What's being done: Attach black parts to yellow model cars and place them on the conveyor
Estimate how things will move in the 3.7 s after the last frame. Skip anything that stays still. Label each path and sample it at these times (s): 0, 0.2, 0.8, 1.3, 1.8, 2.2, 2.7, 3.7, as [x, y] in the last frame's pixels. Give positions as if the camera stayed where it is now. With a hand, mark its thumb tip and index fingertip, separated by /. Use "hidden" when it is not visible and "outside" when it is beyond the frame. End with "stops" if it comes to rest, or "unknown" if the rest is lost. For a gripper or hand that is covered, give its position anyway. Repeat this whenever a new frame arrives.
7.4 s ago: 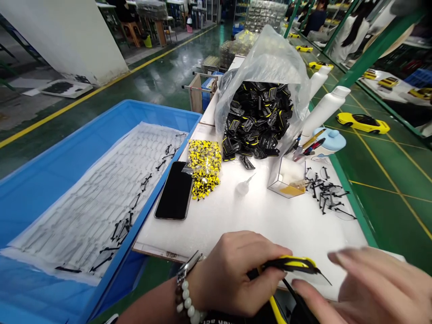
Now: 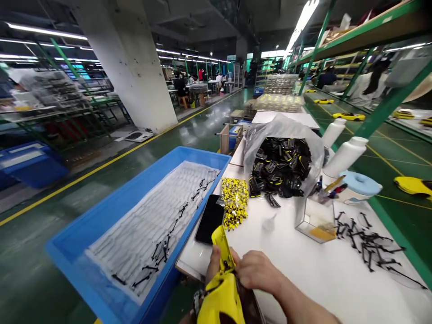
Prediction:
yellow model car: [223, 293] [227, 288] [268, 305] [281, 314] [280, 315] [280, 315] [278, 316] outside
small yellow and black part: hidden hidden hidden [280, 258] [278, 263] [280, 272] hidden hidden
right hand: outside/[249, 285] [247, 245]/[242, 234] [239, 227]/[239, 227] [278, 259]/[281, 262] [275, 260]/[285, 265] [287, 275]/[293, 280] outside [267, 224]/[274, 225]

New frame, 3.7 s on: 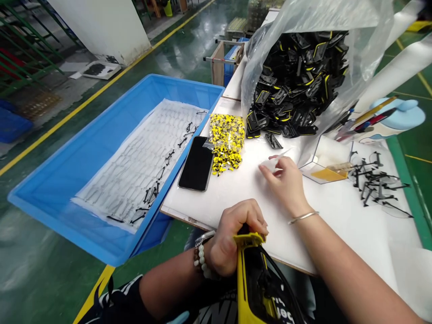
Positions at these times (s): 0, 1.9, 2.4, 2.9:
yellow model car: [260, 288] [275, 282] [278, 281] [273, 272]
small white glue bottle: [269, 167] [364, 319] [335, 212] [324, 174]
left hand: [235, 238]/[264, 242] [243, 196]/[263, 218] [245, 197]/[265, 217] [244, 193]/[263, 215]
right hand: [261, 167]/[270, 169] [316, 300]/[317, 285] unknown

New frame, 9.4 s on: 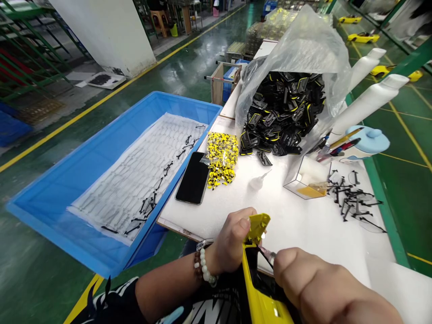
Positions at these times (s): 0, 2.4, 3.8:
yellow model car: [263, 288] [249, 277] [251, 283]
thin black plastic strut: hidden [322, 242] [261, 221]
left hand: [247, 216]/[260, 236] [234, 212]/[252, 232] [247, 236]/[245, 229]
right hand: outside [325, 256]/[341, 240] [266, 233]/[269, 237]

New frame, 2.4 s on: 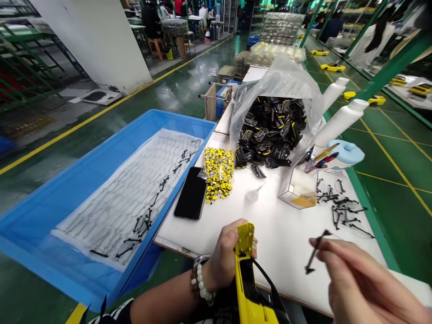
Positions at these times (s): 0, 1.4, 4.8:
yellow model car: [253, 293] [255, 299] [266, 289]
thin black plastic strut: [317, 251] [260, 234] [301, 277]
left hand: [235, 226]/[252, 246] [248, 250]/[246, 243] [266, 268]/[276, 260]
right hand: [320, 265]/[332, 248] [266, 246]/[269, 249] [285, 272]/[288, 254]

